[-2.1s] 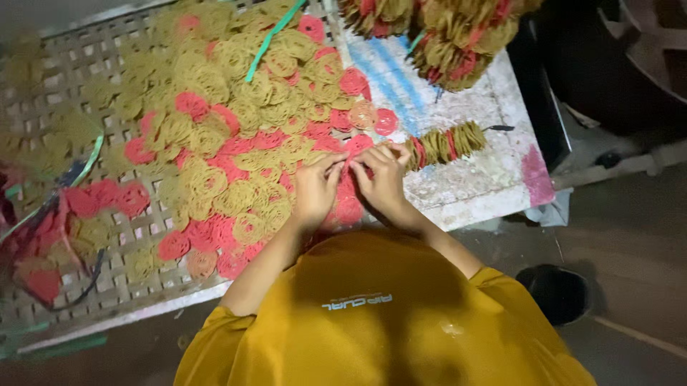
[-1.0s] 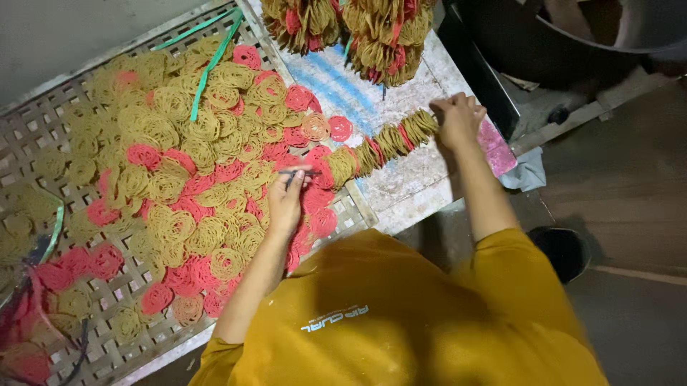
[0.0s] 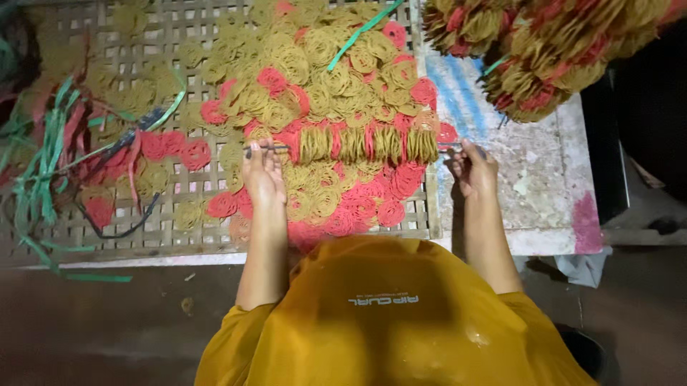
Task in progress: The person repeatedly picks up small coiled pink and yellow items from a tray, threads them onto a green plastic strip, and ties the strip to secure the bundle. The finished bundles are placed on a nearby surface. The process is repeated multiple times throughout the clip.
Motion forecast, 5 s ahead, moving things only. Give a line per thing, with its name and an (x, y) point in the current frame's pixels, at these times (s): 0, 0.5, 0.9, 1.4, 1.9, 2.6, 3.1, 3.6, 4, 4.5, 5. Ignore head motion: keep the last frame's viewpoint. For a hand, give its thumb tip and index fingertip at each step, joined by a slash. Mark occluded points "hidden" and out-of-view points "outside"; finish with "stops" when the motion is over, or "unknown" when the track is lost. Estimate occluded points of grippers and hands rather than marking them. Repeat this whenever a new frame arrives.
dark strip strung with yellow and pink coils: (363, 144) (373, 140) (445, 148) (541, 139) (511, 169) (498, 173) (506, 167) stops
pink coil: (292, 145) (306, 139) (438, 120) (536, 106) (446, 151) (433, 172) (440, 160) hidden hidden hidden hidden
yellow coil: hidden hidden hidden hidden hidden hidden hidden hidden (354, 104) (389, 158) (394, 164)
left hand: (249, 137)/(256, 135) (272, 123)/(275, 123) (462, 69)/(461, 70) outside/(645, 5) (409, 115)/(407, 118) (382, 171)/(383, 170) (392, 181)/(394, 178) (356, 101)/(362, 70) (343, 116)/(348, 106) (379, 165)/(388, 154) (382, 170)/(392, 161)
right hand: (462, 132)/(465, 143) (491, 124)/(489, 128) (516, 133)/(519, 131) (560, 156)/(556, 143) (605, 153)/(602, 157) (587, 165)/(609, 152) (399, 184)/(401, 180) (408, 167)/(411, 167) (404, 165)/(409, 166) (398, 165)/(402, 163) (400, 171)/(400, 168)

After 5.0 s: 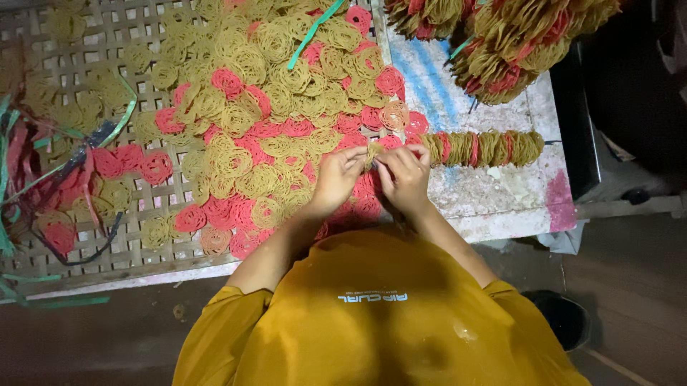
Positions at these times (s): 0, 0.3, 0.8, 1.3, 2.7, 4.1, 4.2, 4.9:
yellow coil: (374, 154) (378, 159) (390, 146) hidden hidden hidden hidden hidden
yellow coil: hidden hidden hidden (369, 89) (377, 144) (385, 166) (389, 170) (390, 179)
left hand: (363, 160)/(372, 150) (370, 164)/(375, 152) (382, 150)/(387, 143) (361, 85)/(368, 76) (374, 151)/(381, 137) (382, 164)/(382, 159) (380, 166)/(380, 161) (382, 173)/(382, 166)
right hand: (379, 161)/(379, 159) (383, 162)/(385, 158) (401, 160)/(400, 147) (399, 145)/(400, 143) (387, 154)/(391, 152) (397, 164)/(395, 155) (398, 166)/(396, 157) (399, 171)/(398, 166)

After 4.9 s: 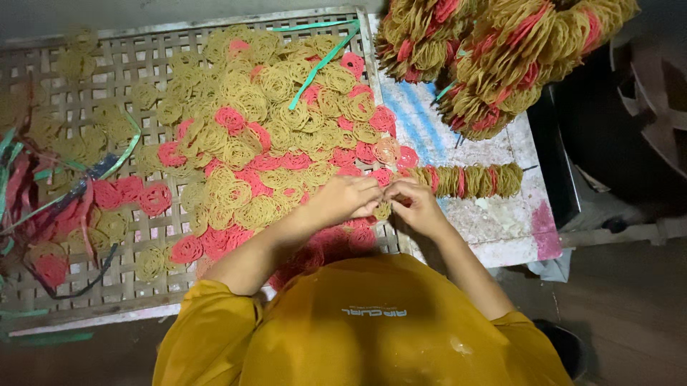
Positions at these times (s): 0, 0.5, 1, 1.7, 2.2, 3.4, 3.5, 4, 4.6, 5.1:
yellow coil: hidden hidden hidden hidden (279, 135) (358, 194) (359, 197) (366, 196) (376, 197) (384, 195)
left hand: (375, 204)/(374, 197) (391, 194)/(385, 185) (345, 178)/(347, 174) (305, 155)/(283, 114) (265, 137)/(263, 125) (352, 195)/(363, 183) (355, 195)/(363, 186) (360, 201)/(361, 195) (361, 198)/(369, 190) (349, 193)/(352, 183)
right hand: (390, 202)/(389, 197) (398, 195)/(396, 174) (390, 188)/(379, 183) (385, 186)/(381, 178) (383, 186)/(379, 179) (364, 194)/(366, 178) (365, 195)/(364, 176) (372, 199)/(374, 174) (384, 195)/(382, 191) (380, 189)/(378, 183)

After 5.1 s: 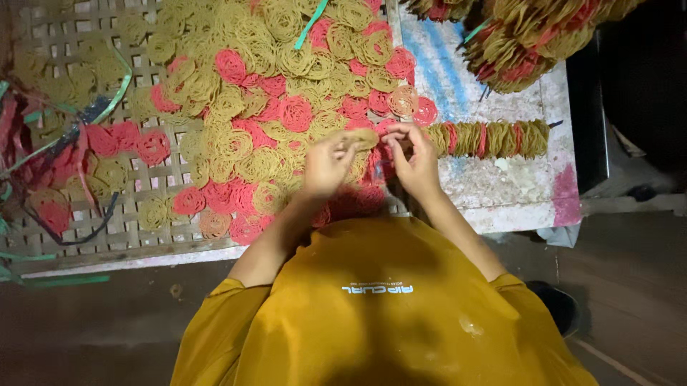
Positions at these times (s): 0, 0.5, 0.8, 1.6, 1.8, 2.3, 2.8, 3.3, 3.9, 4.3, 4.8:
yellow coil: (396, 148) (406, 146) (412, 145) (412, 145) hidden hidden hidden hidden hidden hidden hidden
yellow coil: (361, 139) (352, 145) (352, 152) (368, 159) (375, 160) hidden hidden hidden hidden hidden hidden
yellow coil: hidden hidden hidden hidden hidden hidden (354, 127) (375, 144) (388, 149) hidden hidden
left hand: (357, 144)/(360, 133) (346, 146)/(347, 133) (345, 160)/(347, 148) (363, 161)/(371, 149) (370, 158)/(373, 152) (380, 129)/(379, 108) (343, 128)/(350, 117) (365, 153)/(379, 130) (378, 149)/(380, 144) (396, 148)/(397, 137) (339, 78)/(345, 54)
right hand: (392, 141)/(389, 134) (382, 172)/(376, 158) (368, 177)/(367, 174) (375, 159)/(377, 148) (379, 157)/(383, 149) (401, 143)/(401, 141) (382, 147)/(386, 146) (380, 150)/(384, 151) (405, 144)/(401, 133) (400, 149)/(401, 139) (407, 140)/(399, 130)

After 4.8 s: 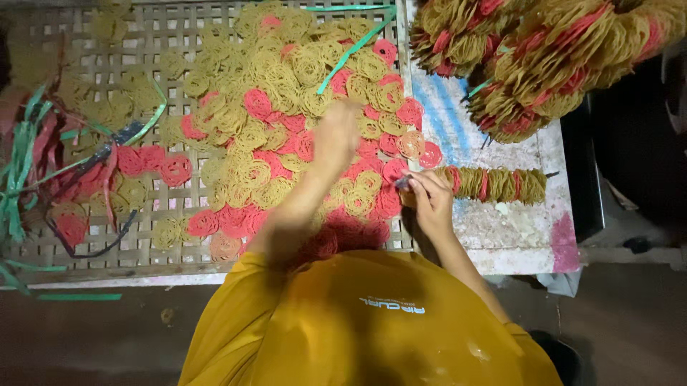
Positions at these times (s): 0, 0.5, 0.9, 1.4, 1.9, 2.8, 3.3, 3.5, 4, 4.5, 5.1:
yellow coil: hidden (359, 150) (388, 180) (398, 187) (405, 194) hidden hidden hidden hidden hidden hidden
yellow coil: hidden hidden hidden hidden hidden (387, 179) (401, 192) (401, 193) hidden hidden hidden
yellow coil: hidden hidden hidden hidden hidden hidden hidden hidden (342, 142) (389, 174) (406, 188)
left hand: (352, 123)/(359, 103) (348, 149)/(357, 144) (376, 186)/(388, 174) (385, 188)/(390, 185) (356, 121)/(362, 99) (377, 188)/(393, 172) (399, 182)/(403, 175) (370, 145)/(370, 134) (336, 148)/(340, 143) (381, 183)/(389, 174) (395, 180)/(399, 174)
right hand: (413, 182)/(405, 172) (399, 184)/(401, 181) (393, 186)/(397, 184) (417, 186)/(412, 182) (411, 181)/(411, 180) (396, 183)/(403, 185) (408, 188)/(409, 175) (407, 181)/(406, 180) (395, 184)/(398, 181) (391, 183)/(396, 185) (417, 181)/(419, 172)

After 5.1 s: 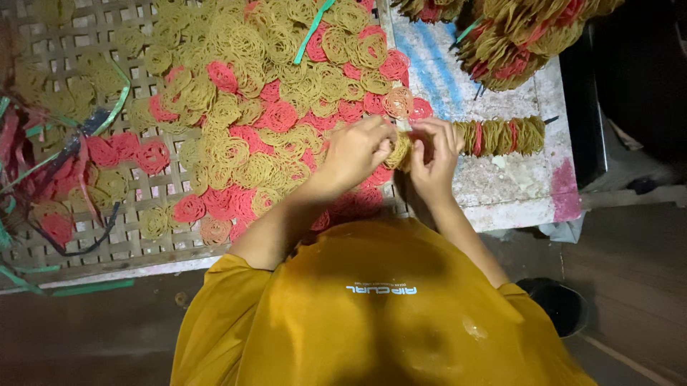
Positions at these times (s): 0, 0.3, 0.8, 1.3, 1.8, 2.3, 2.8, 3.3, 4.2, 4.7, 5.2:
yellow coil: hidden hidden (355, 141) (376, 145) (393, 153) (394, 154) (389, 154) hidden hidden hidden hidden
pink coil: hidden hidden hidden hidden hidden hidden (353, 100) (376, 131) (380, 132) stops
left hand: (385, 143)/(390, 136) (379, 152)/(375, 127) (346, 141)/(355, 127) (367, 152)/(381, 131) (382, 149)/(387, 138) (336, 113)/(344, 99) (344, 101)/(347, 92) (357, 135)/(360, 123) (364, 145)/(366, 130) (370, 151)/(373, 132) (370, 153)/(374, 136)
right hand: (409, 141)/(411, 132) (396, 150)/(395, 147) (380, 153)/(381, 152) (381, 152)/(387, 153) (403, 153)/(406, 136) (405, 144)/(404, 143) (395, 139)/(397, 138) (378, 143)/(381, 140) (379, 146)/(384, 144) stops

